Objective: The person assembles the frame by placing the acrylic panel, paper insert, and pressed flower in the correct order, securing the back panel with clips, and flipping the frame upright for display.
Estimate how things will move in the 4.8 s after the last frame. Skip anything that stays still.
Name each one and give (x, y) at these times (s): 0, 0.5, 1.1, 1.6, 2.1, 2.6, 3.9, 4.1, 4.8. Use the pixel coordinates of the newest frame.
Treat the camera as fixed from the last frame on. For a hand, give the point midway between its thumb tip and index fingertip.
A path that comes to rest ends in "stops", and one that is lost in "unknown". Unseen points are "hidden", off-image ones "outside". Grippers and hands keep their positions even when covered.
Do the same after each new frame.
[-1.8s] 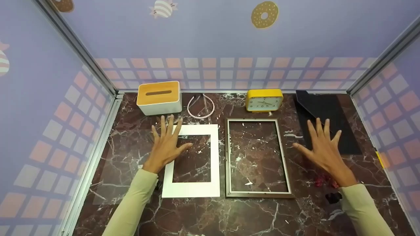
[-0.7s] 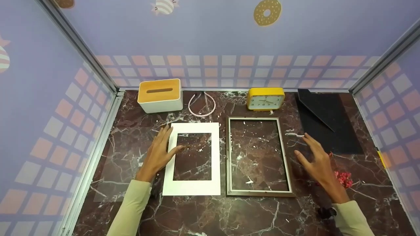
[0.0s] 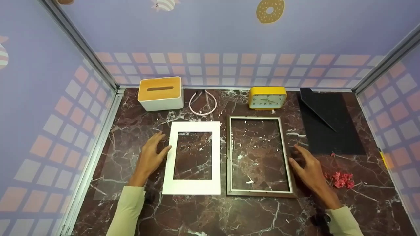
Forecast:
left hand: (165, 138) (143, 141) (121, 149) (110, 156) (109, 162) (108, 166) (103, 165) (102, 166) (100, 163)

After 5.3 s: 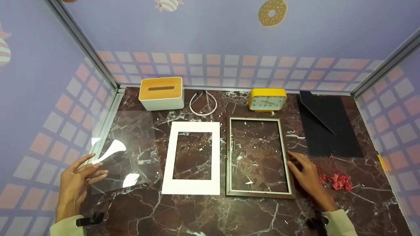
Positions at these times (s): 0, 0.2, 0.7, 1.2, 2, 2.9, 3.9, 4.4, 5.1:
clear acrylic panel: (125, 151) (125, 146) (131, 142) (143, 138) (170, 133) (201, 136) (232, 143) (246, 147) (255, 150)
left hand: (96, 157) (96, 154) (103, 151) (114, 148) (143, 140) (173, 139) (203, 144) (213, 147) (224, 153)

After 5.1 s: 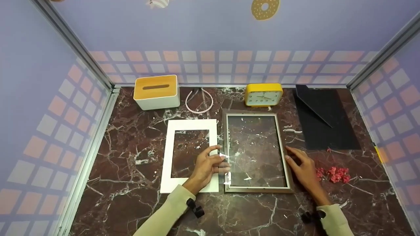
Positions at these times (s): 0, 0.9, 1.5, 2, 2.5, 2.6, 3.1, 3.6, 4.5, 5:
left hand: (221, 150) (227, 149) (229, 149) (229, 151) (227, 152) (228, 152) (226, 152) (225, 149) (211, 144) (180, 142)

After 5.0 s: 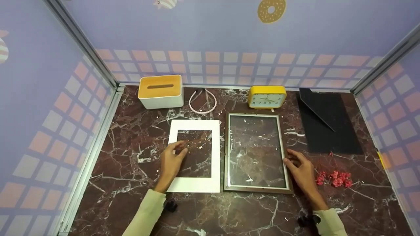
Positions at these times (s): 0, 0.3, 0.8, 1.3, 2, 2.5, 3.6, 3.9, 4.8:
white paper mat insert: (193, 155) (193, 155) (193, 155) (193, 155) (190, 156) (189, 156) (188, 155) (188, 155) (204, 144)
left hand: (183, 142) (172, 146) (169, 150) (169, 151) (166, 153) (164, 152) (162, 151) (161, 150) (176, 145)

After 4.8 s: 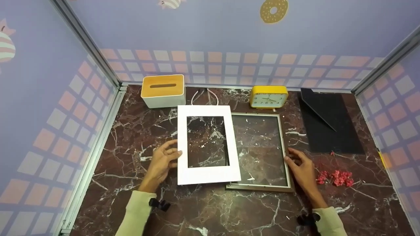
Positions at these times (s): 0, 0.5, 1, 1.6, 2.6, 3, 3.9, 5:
white paper mat insert: (207, 143) (224, 145) (238, 146) (251, 146) (258, 148) (259, 147) (258, 149) (251, 147)
left hand: (179, 144) (196, 146) (210, 145) (222, 145) (229, 143) (231, 143) (229, 144) (223, 132)

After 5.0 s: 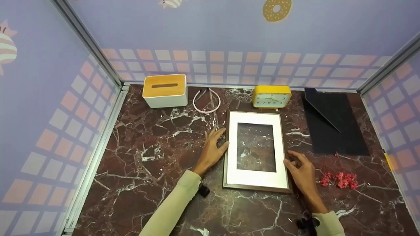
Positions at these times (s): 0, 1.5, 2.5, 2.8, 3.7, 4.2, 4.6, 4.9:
red pressed flower sprig: (352, 181) hidden (345, 175) (333, 174) (285, 139) (271, 129) (263, 129) (261, 128)
right hand: (283, 153) (340, 158) (346, 154) (333, 146) (289, 134) (278, 133) (269, 136) (264, 138)

